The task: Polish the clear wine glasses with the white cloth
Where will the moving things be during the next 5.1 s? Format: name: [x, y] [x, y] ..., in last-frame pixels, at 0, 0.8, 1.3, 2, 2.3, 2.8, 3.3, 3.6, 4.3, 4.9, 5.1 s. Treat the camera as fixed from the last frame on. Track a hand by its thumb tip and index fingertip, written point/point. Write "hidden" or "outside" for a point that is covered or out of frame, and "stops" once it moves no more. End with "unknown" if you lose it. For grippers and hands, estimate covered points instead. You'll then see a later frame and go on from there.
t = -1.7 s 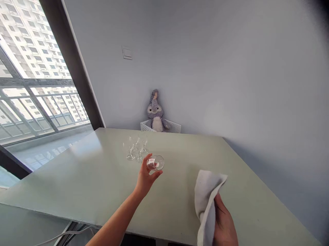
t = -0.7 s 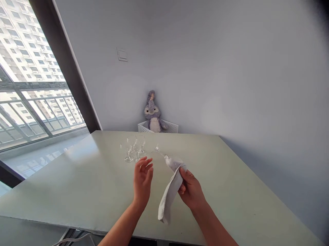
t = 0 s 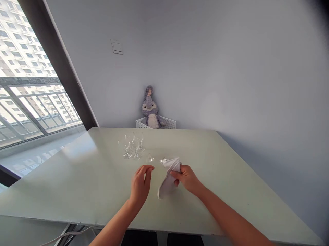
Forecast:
white cloth: [170, 175] [169, 191] [169, 196] [167, 160] [172, 160] [168, 162] [164, 159] [165, 161] [166, 172] [170, 175] [165, 184]
clear wine glass: [163, 161] [166, 174] [162, 174] [159, 170] [164, 166] [166, 154] [149, 154] [142, 153] [158, 153] [176, 151] [177, 150]
left hand: [153, 167]/[158, 166] [165, 179]/[167, 168] [166, 183]/[163, 173] [158, 173]/[157, 181] [161, 173]/[163, 166] [160, 163]/[165, 157] [151, 156]/[146, 149] [147, 152]/[141, 145] [165, 159]/[161, 147] [171, 167]/[166, 154] [173, 169]/[170, 160]
right hand: [170, 172]/[169, 178] [173, 180]/[171, 183] [173, 185]/[169, 189] [165, 183]/[159, 171] [173, 143]/[175, 153] [163, 160]/[157, 162] [164, 163]/[160, 162] [170, 166]/[165, 166] [164, 159]/[167, 156] [167, 158]/[166, 161] [168, 155]/[167, 160]

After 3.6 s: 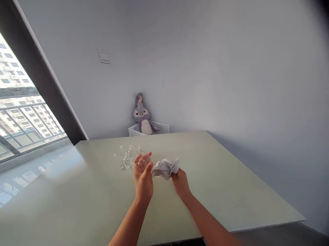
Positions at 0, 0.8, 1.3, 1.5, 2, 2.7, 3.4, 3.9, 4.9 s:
white cloth: [166, 168] [169, 180] [174, 182] [170, 192] [164, 189] [164, 185] [175, 173] [180, 182] [171, 184]
clear wine glass: [145, 164] [160, 161] [177, 157] [178, 155] [199, 140] [201, 139] stops
clear wine glass: [133, 158] [133, 158] [133, 158] [133, 158] [133, 158] [133, 158] [133, 158] [134, 157] [163, 172]
left hand: [149, 162]/[142, 155] [168, 167]/[162, 155] [173, 173]/[166, 161] [175, 175]/[171, 167] [165, 174]/[164, 174] [161, 169]/[161, 168] [143, 170]/[138, 167] [142, 156]/[135, 156] [163, 179]/[161, 170]
right hand: [172, 172]/[167, 174] [166, 167]/[168, 163] [168, 165]/[167, 169] [169, 162]/[169, 167] [192, 141]/[192, 142] [197, 141]/[198, 141] [175, 159]/[175, 160] [177, 165]/[177, 165] [170, 182]/[167, 180]

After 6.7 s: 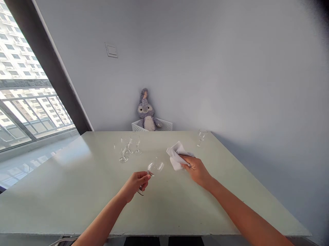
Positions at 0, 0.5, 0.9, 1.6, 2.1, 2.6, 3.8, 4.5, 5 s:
white cloth: [177, 156] [165, 167] [157, 163] [160, 164] [164, 161] [159, 191] [159, 191] [156, 190] [177, 167]
clear wine glass: [154, 170] [160, 172] [162, 158] [142, 158] [148, 161] [148, 155] [207, 145] stops
clear wine glass: [137, 145] [137, 145] [137, 145] [137, 145] [137, 145] [137, 145] [137, 145] [138, 145] [152, 150]
left hand: [151, 175]/[152, 183] [157, 178]/[157, 173] [156, 171]/[154, 156] [149, 156]/[144, 153] [160, 161]/[148, 156] [155, 154]/[145, 149] [143, 161]/[140, 157] [142, 143]/[139, 141] [155, 156]/[150, 147]
right hand: [180, 163]/[172, 156] [166, 157]/[167, 165] [158, 166]/[154, 162] [153, 182]/[150, 167] [165, 160]/[162, 160] [162, 167]/[162, 168] [203, 150]/[205, 150] [162, 188]/[161, 191] [177, 153]/[176, 154]

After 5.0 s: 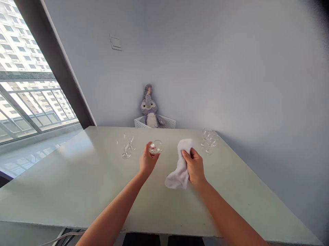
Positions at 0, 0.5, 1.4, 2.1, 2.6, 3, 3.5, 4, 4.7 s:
white cloth: [180, 166] [165, 172] [169, 204] [168, 196] [161, 167] [164, 161] [159, 171] [158, 159] [150, 191]
clear wine glass: [155, 148] [163, 161] [164, 193] [165, 178] [155, 172] [158, 163] [161, 156] [148, 150] [142, 149]
left hand: [158, 153]/[153, 144] [159, 165]/[163, 153] [161, 199]/[163, 202] [161, 190]/[159, 177] [155, 176]/[153, 181] [156, 168]/[155, 158] [158, 162]/[157, 154] [154, 147]/[145, 142] [152, 148]/[139, 139]
right hand: [181, 152]/[180, 152] [162, 168]/[165, 171] [171, 215]/[176, 214] [171, 180]/[166, 187] [167, 184]/[158, 175] [171, 150]/[163, 154] [165, 161]/[158, 166] [156, 172]/[151, 165] [158, 164]/[159, 159]

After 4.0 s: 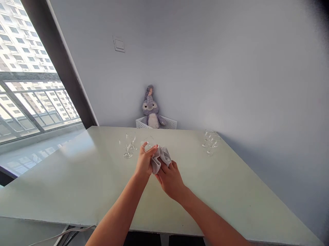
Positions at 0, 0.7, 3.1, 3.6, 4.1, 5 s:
white cloth: [160, 159] [152, 190] [170, 165] [167, 161] [167, 170] [169, 168]
clear wine glass: [151, 150] [144, 149] [200, 139] stops
clear wine glass: [125, 146] [125, 146] hidden [159, 160] [161, 160] [163, 161]
right hand: [158, 172]/[153, 165] [160, 164]/[161, 159] [173, 151]/[171, 158] [162, 170]/[158, 166] [166, 164]/[163, 162] [168, 167]/[165, 164]

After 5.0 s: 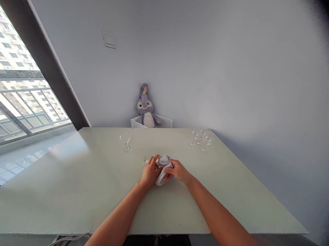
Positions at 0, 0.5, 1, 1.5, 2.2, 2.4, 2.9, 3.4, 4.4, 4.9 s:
white cloth: [164, 169] [165, 168] [174, 181] [174, 177] [160, 171] [162, 157] [161, 168] [164, 166] [158, 181] [158, 181]
clear wine glass: [158, 163] [161, 166] [167, 179] [168, 174] [153, 177] [159, 171] [158, 160] [151, 164] [152, 163] [198, 144]
left hand: [160, 167]/[160, 157] [158, 168]/[161, 158] [165, 179]/[165, 178] [165, 180]/[166, 172] [158, 177]/[157, 179] [160, 177]/[161, 173] [155, 171]/[154, 157] [157, 165]/[149, 153] [159, 163]/[145, 150] [148, 170]/[144, 159]
right hand: [163, 168]/[161, 165] [163, 169]/[162, 169] [174, 188]/[172, 181] [175, 181]/[171, 180] [164, 190]/[158, 178] [166, 158]/[166, 166] [163, 168]/[158, 169] [158, 174]/[159, 172] [158, 168]/[162, 162] [191, 150]/[193, 149]

